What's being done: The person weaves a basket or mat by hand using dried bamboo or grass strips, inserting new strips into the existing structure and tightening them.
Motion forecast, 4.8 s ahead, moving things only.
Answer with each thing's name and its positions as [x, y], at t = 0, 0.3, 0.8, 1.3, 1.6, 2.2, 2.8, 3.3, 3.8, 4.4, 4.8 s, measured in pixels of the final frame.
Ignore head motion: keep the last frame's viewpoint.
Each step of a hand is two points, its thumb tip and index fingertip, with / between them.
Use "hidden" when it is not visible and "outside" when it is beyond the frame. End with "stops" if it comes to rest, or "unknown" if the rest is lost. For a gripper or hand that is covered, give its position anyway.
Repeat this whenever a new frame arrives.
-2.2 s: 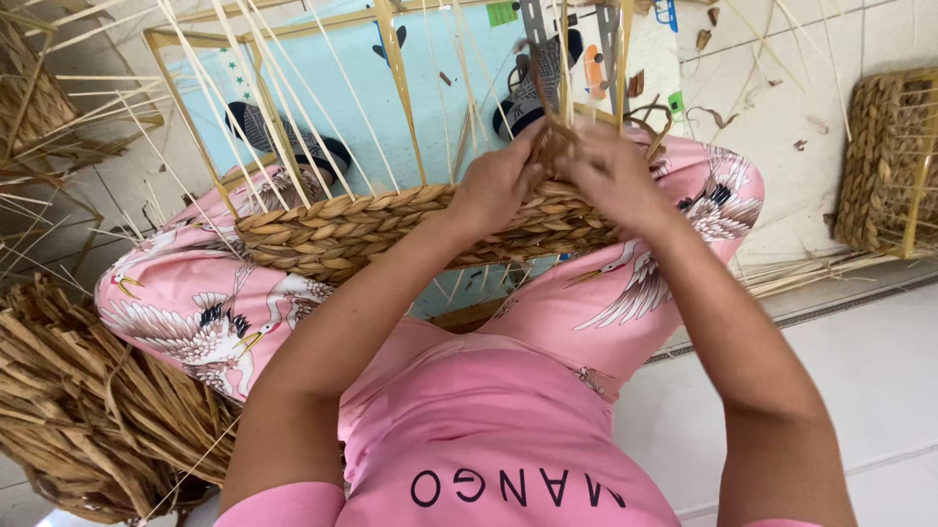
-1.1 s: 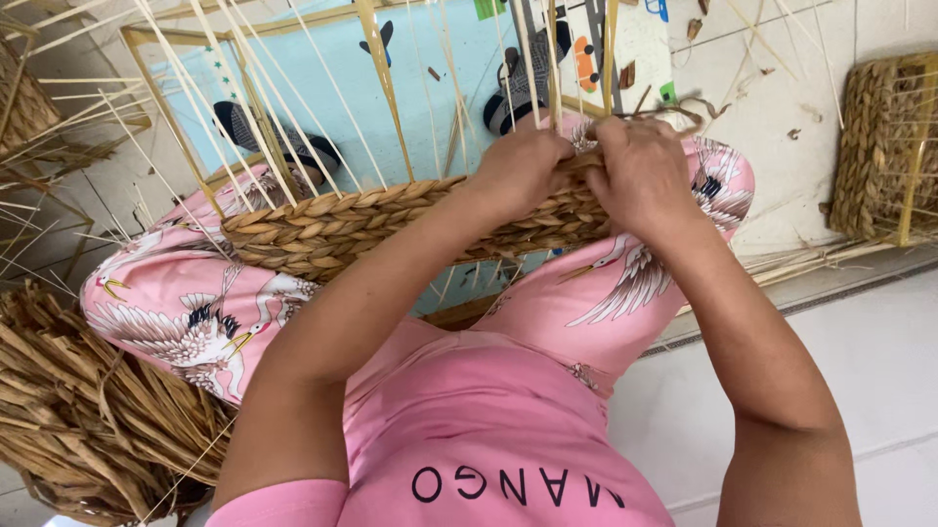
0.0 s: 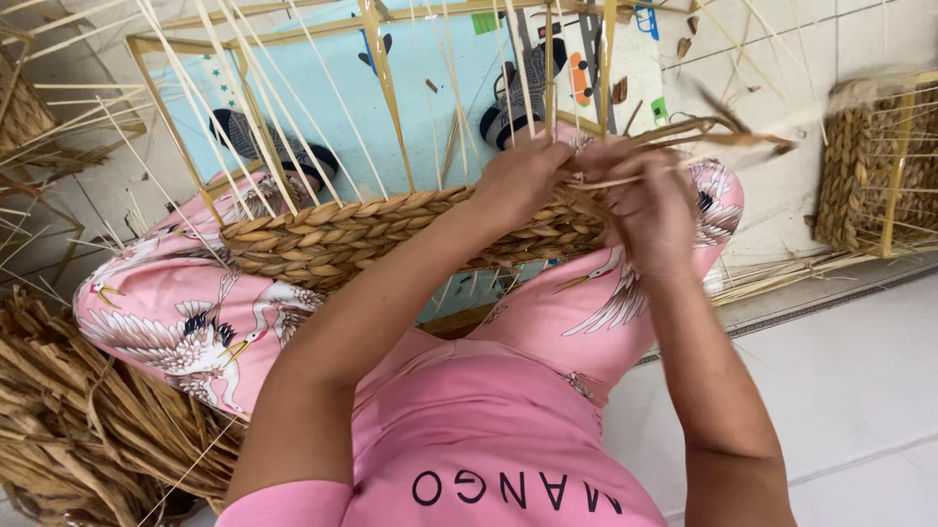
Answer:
long brown dried grass strand: [696, 135] [709, 136] [709, 133] [720, 86] [744, 142] [683, 134] [637, 136] [666, 207] [702, 225] [681, 222] hidden
thin pale bamboo stick: [652, 173] [709, 125] [709, 119] [685, 102] [600, 118] [563, 79] hidden hidden hidden hidden hidden
left hand: [560, 170]/[564, 160] [565, 162]/[562, 150] [564, 167]/[566, 153] [576, 185]/[588, 165] [580, 141]/[580, 139] [571, 166]/[556, 138] [580, 181]/[582, 166] [578, 168]/[572, 160] [582, 167]/[570, 160] [566, 167]/[564, 163] [581, 175]/[586, 168]
right hand: [657, 158]/[623, 169] [598, 154]/[624, 113] [696, 116]/[700, 58] [619, 122]/[618, 86] [631, 156]/[639, 145] [603, 216]/[616, 179] [653, 143]/[669, 132] [620, 217]/[616, 200] [835, 278]/[857, 268] [608, 185]/[594, 181] [605, 180]/[605, 170]

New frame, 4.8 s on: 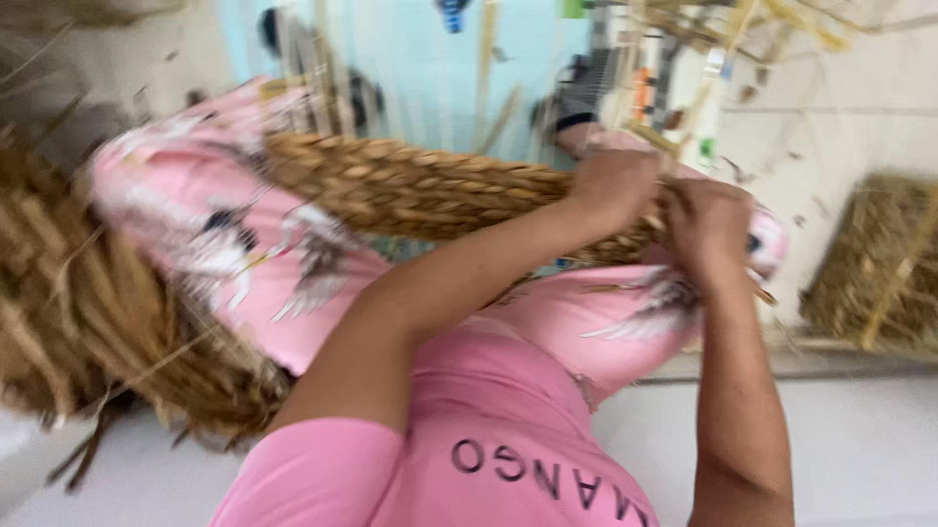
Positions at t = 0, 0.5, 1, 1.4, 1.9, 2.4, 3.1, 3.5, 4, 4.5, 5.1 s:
partly woven basket on frame: [454, 193] [510, 193] [510, 193] [503, 191] [470, 197] [474, 197] [497, 195] [482, 200] [484, 197] stops
flat tan dried grass strip: hidden hidden hidden hidden hidden [651, 237] [787, 220] [783, 236] [837, 201] [842, 208] [869, 211]
left hand: [646, 185]/[653, 180] [67, 144]/[71, 138] [159, 264]/[146, 270] [126, 267]/[114, 259] outside [553, 193]/[555, 172] [693, 200]/[682, 200] [657, 180]/[648, 173] [645, 176]/[646, 162] [669, 190]/[675, 162] [672, 178]/[668, 165]
right hand: [670, 196]/[672, 186] [731, 193]/[736, 166] [698, 199]/[697, 176] [681, 212]/[682, 201] [631, 202]/[624, 195] [761, 253]/[759, 255] [755, 234]/[766, 213] [701, 200]/[707, 194] [662, 182]/[673, 175] [704, 181]/[715, 173] [696, 215]/[713, 190]

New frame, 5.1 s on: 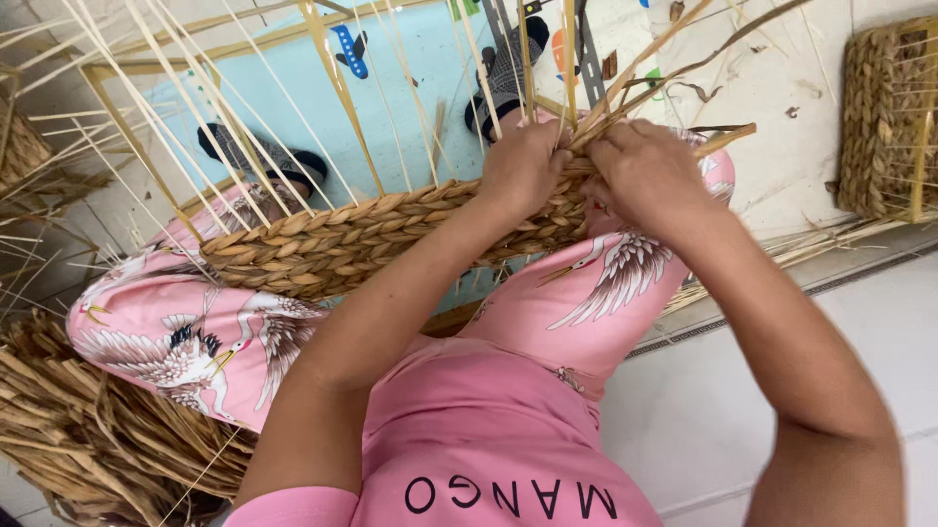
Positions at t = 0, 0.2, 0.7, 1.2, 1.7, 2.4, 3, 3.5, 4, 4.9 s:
long brown dried grass strand: [682, 70] [664, 79] [605, 64] [619, 86] [695, 59] [666, 97] [705, 108] [595, 100] [608, 160] [608, 160]
flat tan dried grass strip: [701, 149] [715, 181] [679, 183] [699, 182] [675, 185] [647, 188] [663, 204] stops
left hand: [566, 156]/[559, 145] [563, 154]/[564, 130] [545, 164]/[547, 156] [562, 162]/[564, 153] [562, 162]/[563, 154] [560, 159]/[558, 154] [149, 199]/[139, 184] [39, 370]/[28, 368] [40, 399]/[26, 403] [224, 377]/[217, 379]
right hand: [594, 185]/[600, 158] [582, 185]/[594, 169] [575, 118]/[585, 110] [605, 139]/[598, 131] [630, 105]/[625, 85] [703, 81]/[712, 34] [827, 68]/[819, 72] [608, 79]/[610, 73] [639, 63]/[638, 66] [577, 100]/[572, 82]

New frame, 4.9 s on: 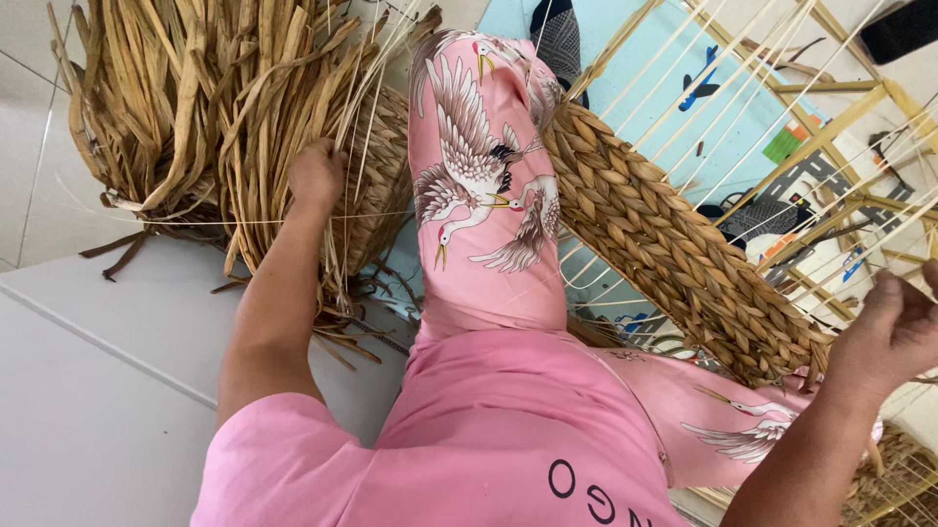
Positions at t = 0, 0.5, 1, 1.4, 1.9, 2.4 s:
left hand: [341, 157]/[332, 151] [341, 133]/[340, 132] [369, 42]/[364, 42] [396, 8]/outside [393, 14]/[400, 5] outside
right hand: [885, 293]/[902, 280] [853, 266]/[882, 252] [840, 279]/[864, 270] [837, 287]/[861, 284] [836, 288]/[858, 284] [842, 261]/[858, 256]

